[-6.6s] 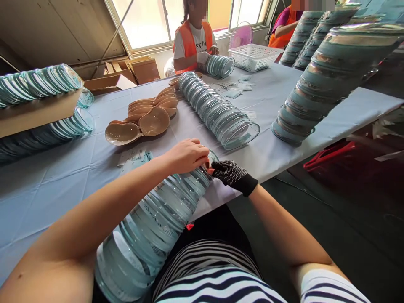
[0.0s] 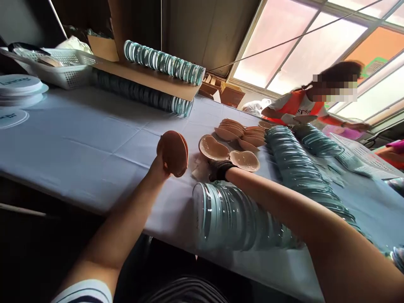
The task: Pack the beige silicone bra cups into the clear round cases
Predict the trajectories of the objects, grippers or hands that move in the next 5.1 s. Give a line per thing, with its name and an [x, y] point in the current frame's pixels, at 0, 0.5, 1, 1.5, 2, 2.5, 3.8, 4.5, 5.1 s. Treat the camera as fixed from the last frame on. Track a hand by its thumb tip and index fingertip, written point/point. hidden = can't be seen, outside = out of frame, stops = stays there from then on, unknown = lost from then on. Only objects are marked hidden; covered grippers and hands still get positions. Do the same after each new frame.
beige silicone bra cup pair: [173, 153] [187, 162] [193, 159] [215, 165] [226, 154] [309, 158] [308, 267] [306, 245] [289, 229]
row of clear round cases: [246, 219] [246, 219] [246, 219] [246, 219] [246, 219] [246, 219] [253, 236] [241, 229] [242, 227]
small printed sachet: hidden [223, 132] [215, 138] [204, 146] [223, 151] [301, 164] hidden [300, 258] [282, 238]
left hand: [165, 142]/[175, 144] [165, 147]/[187, 148] [185, 138]/[205, 144] [202, 139]/[217, 140] [218, 142]/[221, 135] [313, 168]/[314, 158] [302, 249]/[294, 238] [289, 243]/[296, 202] [282, 241]/[295, 205]
right hand: [202, 159]/[210, 162] [222, 139]/[220, 142] unknown

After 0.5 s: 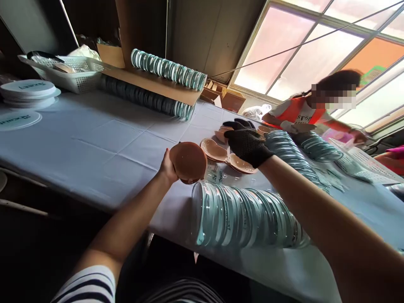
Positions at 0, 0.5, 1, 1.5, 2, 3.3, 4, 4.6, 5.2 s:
beige silicone bra cup pair: [188, 162] [194, 158] [214, 164] [225, 153] [301, 157] [304, 265] [301, 244] [285, 228] [271, 219]
row of clear round cases: [247, 219] [247, 219] [247, 219] [247, 219] [247, 219] [252, 233] [240, 228] [241, 225] [248, 227]
small printed sachet: [223, 134] [215, 139] [204, 146] [222, 151] [293, 162] hidden [296, 256] [279, 237] hidden
left hand: [167, 147]/[188, 148] [187, 138]/[205, 144] [203, 139]/[217, 140] [217, 142]/[220, 136] [303, 165]/[304, 156] [297, 246]/[289, 235] [285, 241]/[293, 203] [278, 239]/[291, 205] [279, 239]/[298, 216]

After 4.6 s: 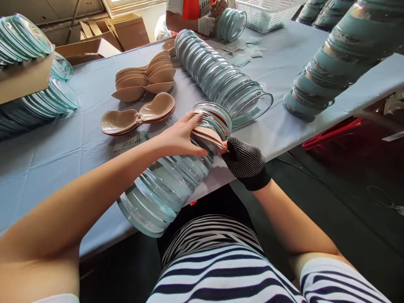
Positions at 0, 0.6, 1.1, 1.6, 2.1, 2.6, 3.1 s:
left hand: [204, 154]/[204, 113] [204, 154]/[209, 120] [209, 139]/[217, 139] [216, 141]/[215, 144] [213, 139]/[198, 149] [207, 136]/[211, 126] [133, 110]/[142, 106]
right hand: [221, 147]/[221, 146] [211, 148]/[212, 146] [213, 149]/[212, 145] [218, 153]/[216, 151] [215, 144]/[214, 147] [206, 154]/[208, 153] [212, 131]/[209, 117]

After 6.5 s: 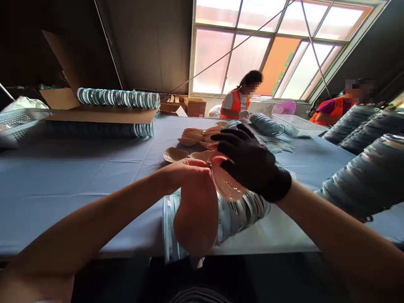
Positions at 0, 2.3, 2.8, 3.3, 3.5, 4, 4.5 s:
beige silicone bra cup pair: [208, 192] [152, 174] [160, 170] [183, 151] [199, 149] [261, 169] [281, 194]
small printed sachet: hidden hidden [162, 168] [191, 164] [201, 166] [255, 183] [271, 206]
left hand: [213, 171]/[216, 172] [129, 169]/[146, 164] [134, 157]/[155, 153] [166, 145]/[169, 143] [195, 151]/[192, 143] [222, 219]/[229, 200] [233, 218]/[233, 200]

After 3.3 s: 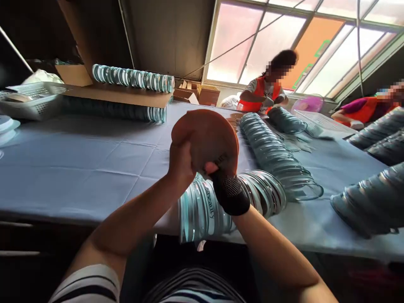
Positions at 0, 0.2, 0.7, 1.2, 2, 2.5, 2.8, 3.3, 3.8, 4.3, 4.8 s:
beige silicone bra cup pair: [206, 139] [226, 139] [288, 167] [304, 194] [296, 209] [283, 222] [275, 231] [268, 215] [245, 200] [240, 198] [243, 202]
small printed sachet: [210, 153] [226, 158] [281, 181] [295, 205] [291, 217] [279, 233] [271, 244] [261, 224] hidden hidden hidden
left hand: [191, 130]/[192, 129] [225, 139]/[220, 130] [238, 211]/[246, 194] [249, 212]/[250, 194] [248, 214]/[247, 194] [253, 207]/[245, 202] [249, 199]/[245, 198] [240, 190]/[251, 186] [239, 195]/[249, 176] [245, 201]/[253, 188] [252, 209]/[248, 207]

